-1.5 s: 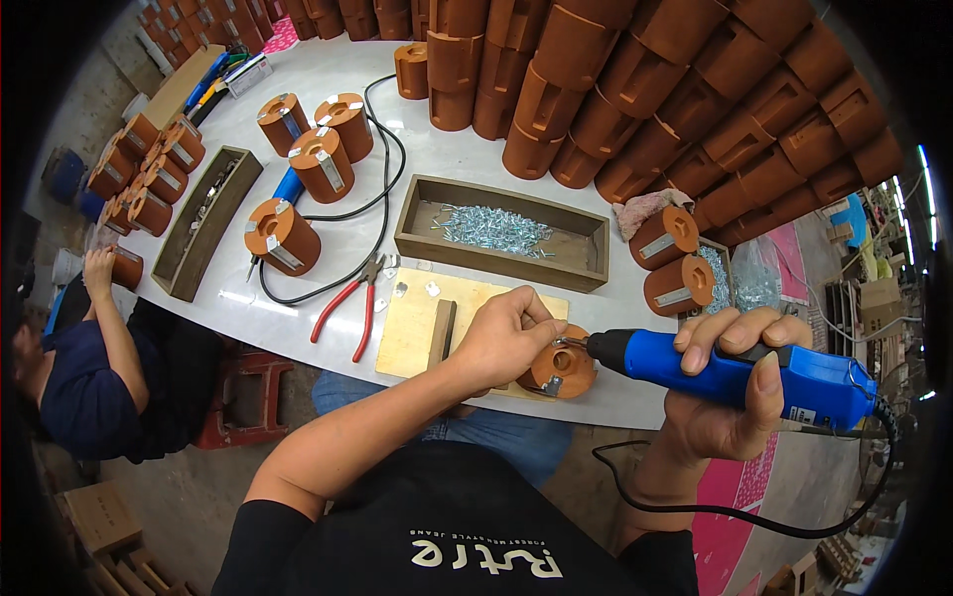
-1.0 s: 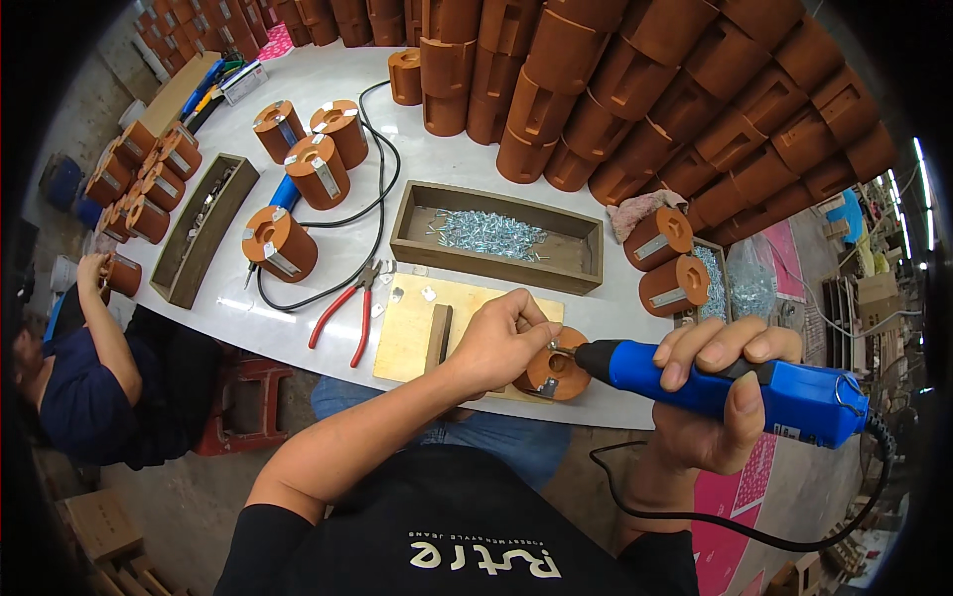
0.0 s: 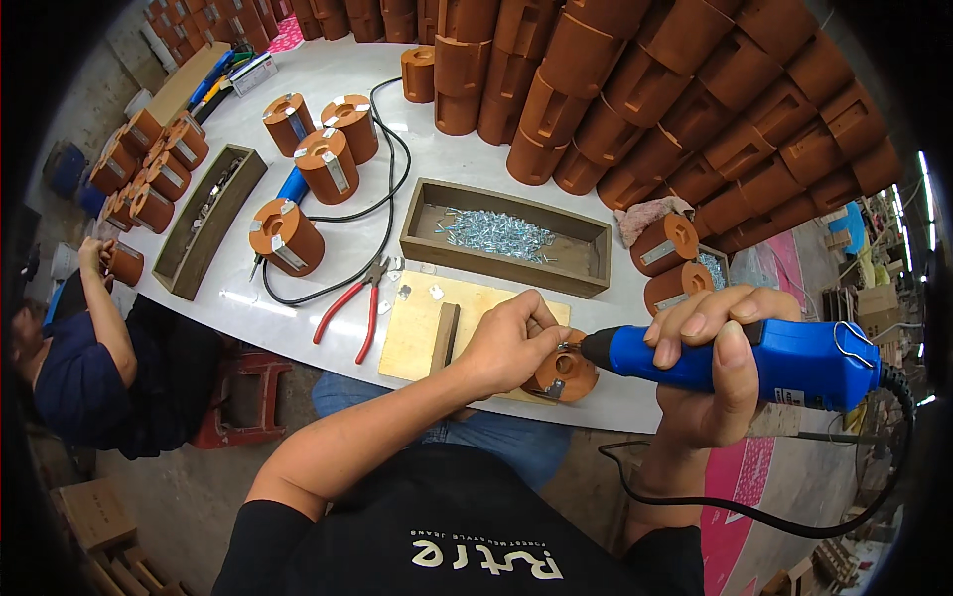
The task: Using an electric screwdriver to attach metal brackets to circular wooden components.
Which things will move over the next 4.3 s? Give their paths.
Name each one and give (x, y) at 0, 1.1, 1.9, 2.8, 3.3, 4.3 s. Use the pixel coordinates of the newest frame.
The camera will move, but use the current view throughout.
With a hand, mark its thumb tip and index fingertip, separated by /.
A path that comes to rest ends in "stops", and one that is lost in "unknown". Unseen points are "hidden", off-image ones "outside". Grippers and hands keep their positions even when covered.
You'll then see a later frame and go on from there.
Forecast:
blue electric screwdriver: (730, 358) (718, 336) (752, 384) (746, 441) (744, 441) (765, 428)
small metal bracket: (436, 292) (436, 292) hidden (596, 363) (594, 367) hidden
left hand: (564, 333)/(545, 335) (560, 332)/(545, 335) (431, 290)/(431, 261) (595, 357)/(583, 348) (594, 361)/(593, 353) (582, 274)/(611, 322)
right hand: (725, 338)/(752, 305) (661, 314)/(683, 279) (798, 391)/(811, 336) (774, 444)/(784, 408) (766, 443)/(777, 409) (816, 452)/(833, 394)

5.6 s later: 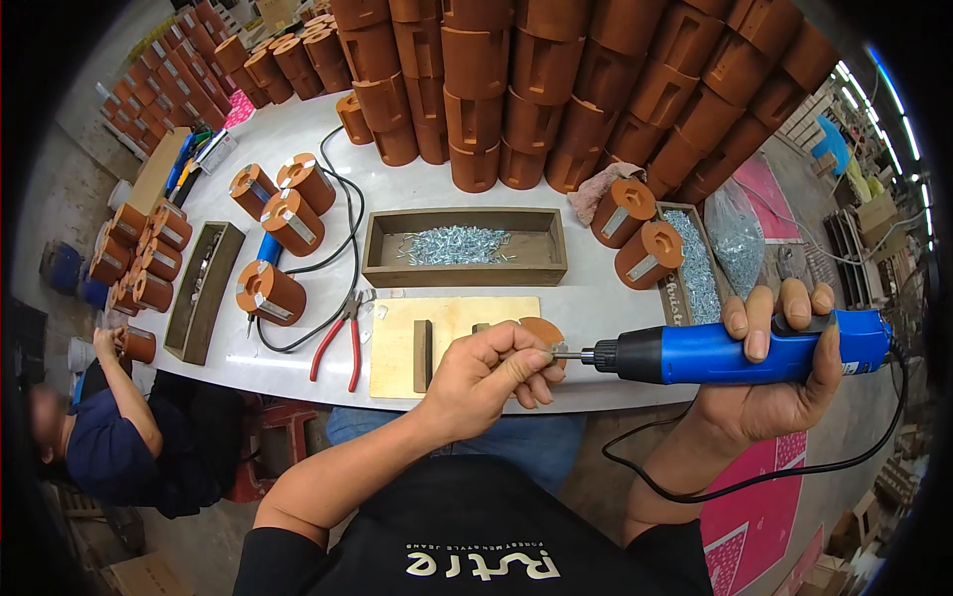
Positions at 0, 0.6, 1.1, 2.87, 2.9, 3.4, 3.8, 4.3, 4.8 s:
blue electric screwdriver: (737, 352) (735, 345) (731, 348) (707, 331) (706, 330) (708, 334) (708, 332) (703, 325) (694, 317)
left hand: (538, 351)/(547, 364) (543, 377)/(545, 373) (538, 380)/(538, 371) (559, 363)/(553, 342) stops
right hand: (836, 340)/(826, 298) (827, 319)/(816, 285) (828, 322)/(816, 287) (746, 311)/(744, 262) (744, 310)/(742, 261) (748, 313)/(751, 260) (751, 309)/(750, 258) (741, 306)/(741, 255) (720, 291)/(723, 245)

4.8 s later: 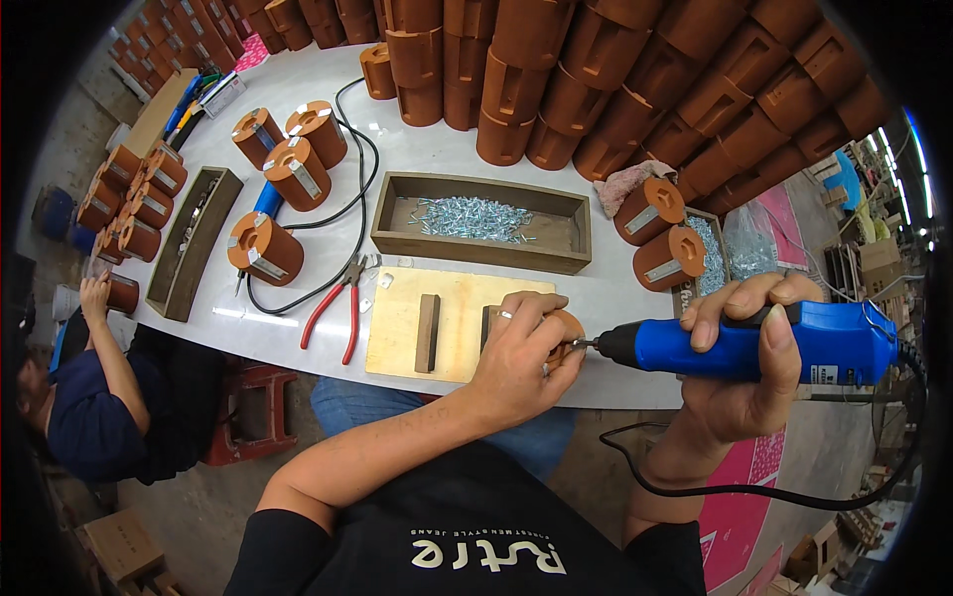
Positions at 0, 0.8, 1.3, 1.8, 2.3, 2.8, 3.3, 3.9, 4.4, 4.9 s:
blue electric screwdriver: (744, 344) (785, 394) (772, 412) (770, 411) (765, 417) (756, 404) (754, 403) (750, 397) (752, 388) (738, 374)
small metal bracket: (573, 346) (584, 340) (577, 360) (562, 368) (537, 356) (534, 353) (528, 355) (540, 347) stops
left hand: (574, 352)/(574, 332) (563, 392)/(590, 303) (549, 372)/(604, 325) (523, 362)/(577, 307) (523, 330)/(504, 298) (540, 348)/(526, 372) (509, 349)/(508, 352) (538, 347)/(519, 334) (541, 374)/(532, 323) (543, 388)/(542, 376)
right hand: (776, 325)/(782, 279) (841, 393)/(847, 352) (812, 408)/(819, 371) (813, 409)/(820, 370) (813, 424)/(822, 376) (817, 414)/(823, 360) (812, 406)/(816, 355) (812, 400)/(815, 353) (834, 394)/(832, 347) (835, 359)/(824, 322)

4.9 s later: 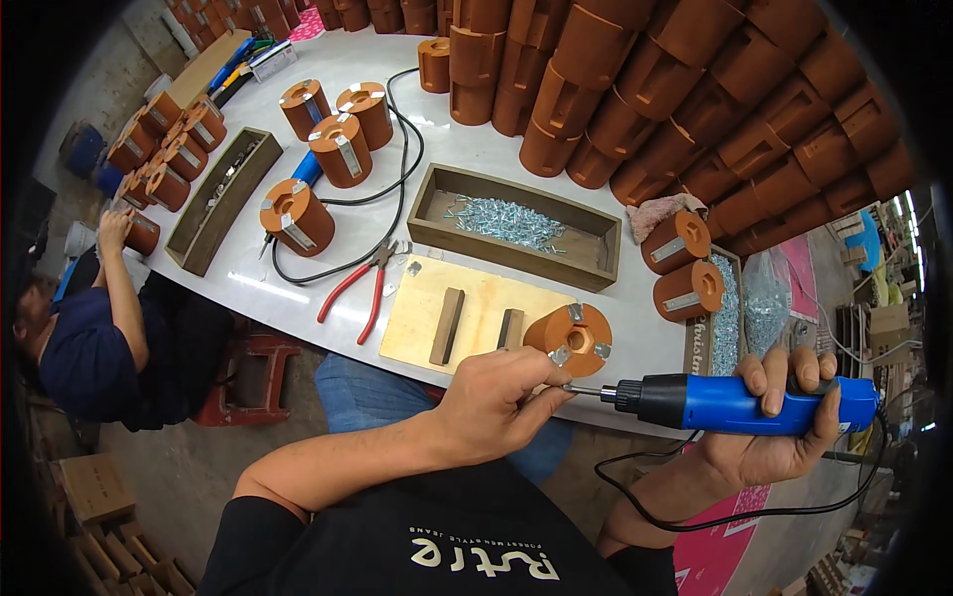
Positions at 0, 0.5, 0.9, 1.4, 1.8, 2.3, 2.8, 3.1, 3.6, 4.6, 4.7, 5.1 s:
blue electric screwdriver: (744, 405) (749, 413) (749, 412) (744, 407) (744, 384) (733, 379) (731, 375) (729, 367) (732, 355) (706, 348) (699, 351) (696, 358)
left hand: (556, 395)/(557, 383) (547, 388)/(555, 379) (554, 394)/(560, 382) (553, 389)/(561, 375) (565, 365)/(578, 343) (568, 361)/(578, 343) (572, 369)/(580, 345) (571, 363)/(575, 344) (569, 362)/(570, 345) (561, 368)/(567, 334) stops
right hand: (836, 402)/(830, 366) (842, 417)/(838, 375) (844, 416)/(840, 374) (831, 409)/(828, 360) (795, 380)/(804, 326) (773, 377)/(784, 322) (771, 369)/(783, 313) (764, 358)/(778, 302) (713, 319)/(749, 284) (677, 338)/(717, 294) (673, 342)/(701, 296) (625, 366)/(666, 307)

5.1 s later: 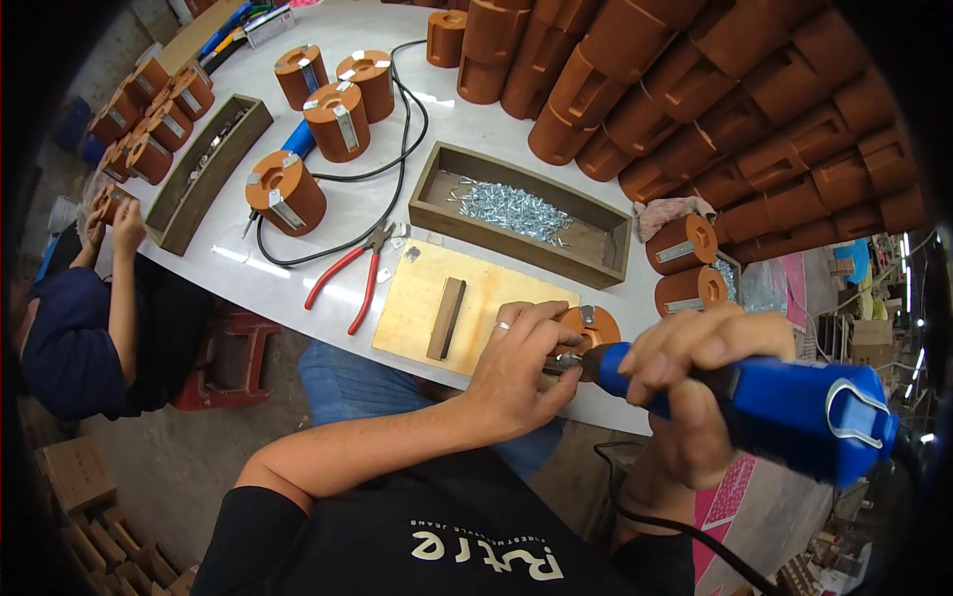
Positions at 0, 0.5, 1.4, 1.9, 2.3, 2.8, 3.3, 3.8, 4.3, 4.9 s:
blue electric screwdriver: (740, 396) (770, 456) (686, 342) (702, 352) (602, 390) (714, 439) (754, 453) (686, 227) (750, 278) (785, 398)
brown wooden cylinder: (582, 341) (563, 324) (200, 184) (103, 223) stops
brown wooden cylinder: (691, 292) (691, 292) (691, 292) (676, 315) (565, 352) stops
small metal bracket: (563, 361) (547, 343) hidden hidden hidden hidden hidden hidden hidden hidden
small metal bracket: hidden hidden hidden hidden hidden (429, 240) (556, 330) stops
left hand: (571, 369)/(575, 336) (572, 361)/(557, 260) (215, 189)/(185, 181) (291, 224)/(276, 201) (415, 260)/(410, 247) (419, 256)/(425, 244) (559, 321)/(551, 320) (558, 331)/(541, 324) (521, 213)/(544, 238) (543, 295)/(549, 313)
right hand: (672, 400)/(713, 339) (807, 457)/(825, 425) (676, 316)/(711, 287) (690, 344)/(710, 326) (579, 403)/(596, 362) (701, 420)/(735, 377) (783, 449)/(812, 398) (691, 194)/(709, 192) (806, 273)/(804, 256) (822, 399)/(824, 367)

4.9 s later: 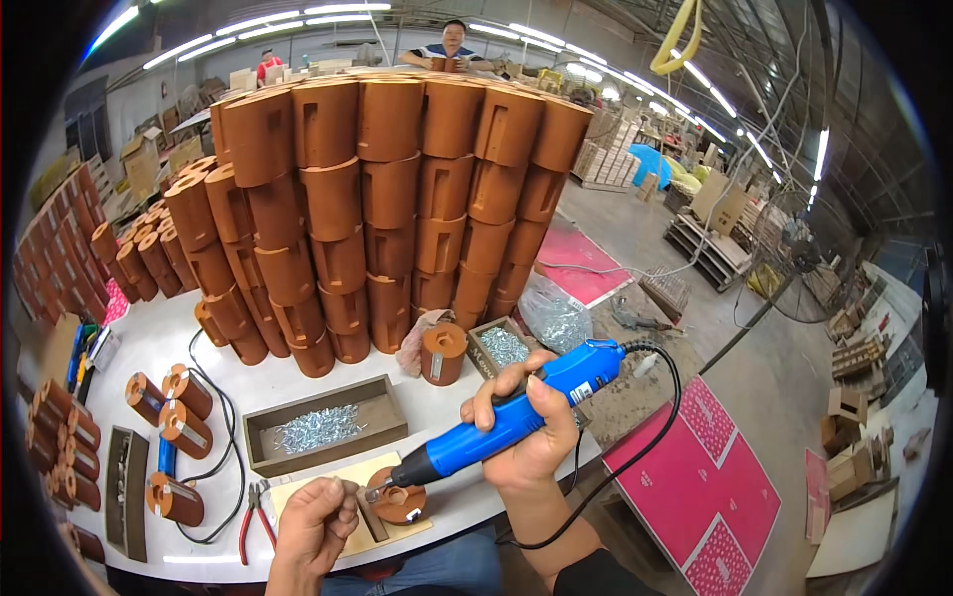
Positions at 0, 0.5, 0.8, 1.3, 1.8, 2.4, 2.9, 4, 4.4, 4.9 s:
blue electric screwdriver: (506, 417) (520, 446) (509, 468) (497, 477) (492, 465) (482, 455) (472, 458) (391, 444) (373, 447) (369, 447)
left hand: (335, 478)/(351, 485) (359, 507)/(360, 517) (363, 516)/(369, 528) (363, 515)/(388, 541) (367, 510)/(389, 542) (351, 498)/(365, 508) (378, 487)/(373, 502) stops
right hand: (541, 385)/(532, 359) (544, 432)/(537, 393) (569, 441)/(554, 405) (559, 444)/(538, 410) (549, 409)/(527, 393) (534, 402)/(517, 386) (507, 430)/(495, 387) (361, 434)/(368, 391) (331, 453)/(333, 419) (325, 464)/(327, 430)

